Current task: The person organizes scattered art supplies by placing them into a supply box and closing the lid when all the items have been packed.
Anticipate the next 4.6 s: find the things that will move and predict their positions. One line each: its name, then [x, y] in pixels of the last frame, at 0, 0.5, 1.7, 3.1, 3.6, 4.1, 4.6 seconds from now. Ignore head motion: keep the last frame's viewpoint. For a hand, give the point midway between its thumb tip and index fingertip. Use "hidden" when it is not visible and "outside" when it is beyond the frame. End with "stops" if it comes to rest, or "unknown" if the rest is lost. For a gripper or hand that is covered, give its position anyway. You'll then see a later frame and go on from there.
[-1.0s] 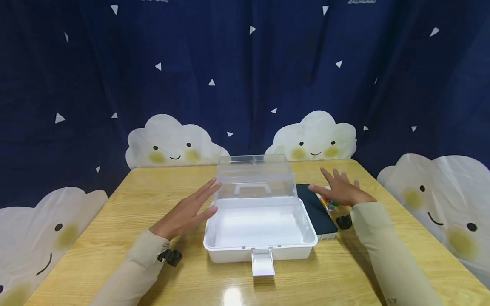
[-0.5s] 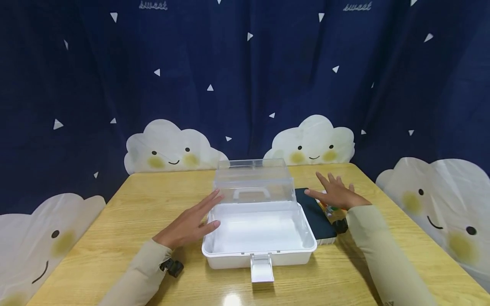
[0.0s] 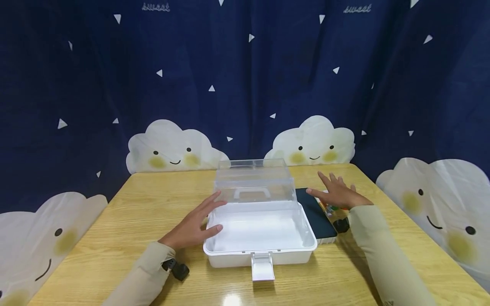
clear case with dark teal lid: [316, 216] [316, 216] [316, 216] [311, 210] stops

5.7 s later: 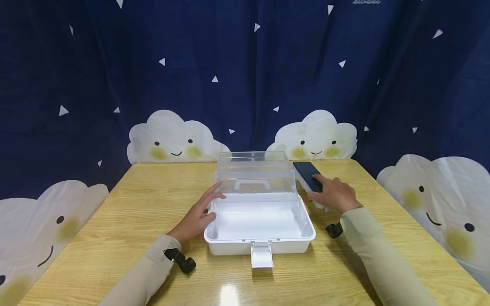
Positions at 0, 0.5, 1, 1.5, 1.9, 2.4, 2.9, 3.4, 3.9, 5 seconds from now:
clear case with dark teal lid: [312, 182] [312, 175] [309, 165] [306, 160] [300, 159] [292, 163] [285, 172] [278, 183] [275, 192] [269, 212]
right hand: [314, 185] [316, 178] [317, 171] [318, 164] [312, 164] [306, 169] [299, 177] [294, 187] [292, 194] [286, 212]

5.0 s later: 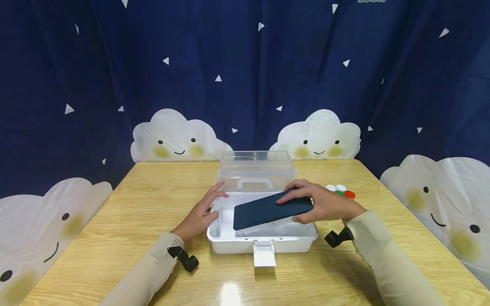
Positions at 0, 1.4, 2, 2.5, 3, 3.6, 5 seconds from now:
clear case with dark teal lid: [273, 211] [267, 217] [267, 216] [266, 218] [266, 218] [265, 221] [265, 224]

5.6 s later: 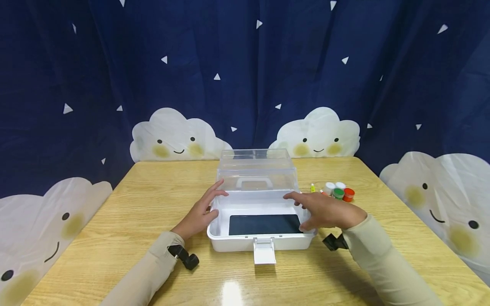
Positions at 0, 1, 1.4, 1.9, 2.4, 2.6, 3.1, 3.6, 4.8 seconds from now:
right hand: [294, 213] [299, 209] [305, 204] [311, 194] [315, 189] [317, 188] [317, 186] [316, 183] [316, 193]

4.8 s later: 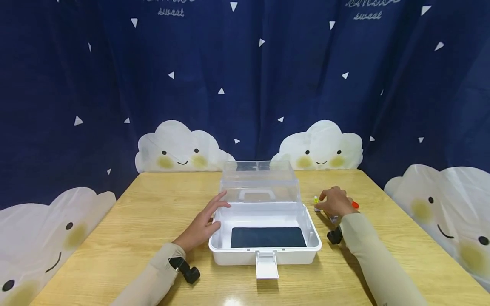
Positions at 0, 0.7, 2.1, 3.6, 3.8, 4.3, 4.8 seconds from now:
yellow paint tube: [316, 202] [316, 201] [314, 202] [311, 190] [310, 187] [309, 182] [306, 180]
right hand: [320, 205] [318, 204] [320, 207] [318, 195] [318, 192] [317, 187] [313, 184]

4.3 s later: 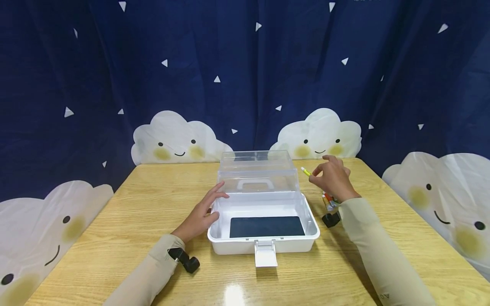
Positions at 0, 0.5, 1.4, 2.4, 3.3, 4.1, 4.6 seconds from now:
yellow paint tube: [308, 173] [304, 171] [291, 177] [283, 185] [282, 193] [282, 196] [282, 199]
right hand: [316, 178] [312, 175] [299, 180] [291, 190] [289, 195] stops

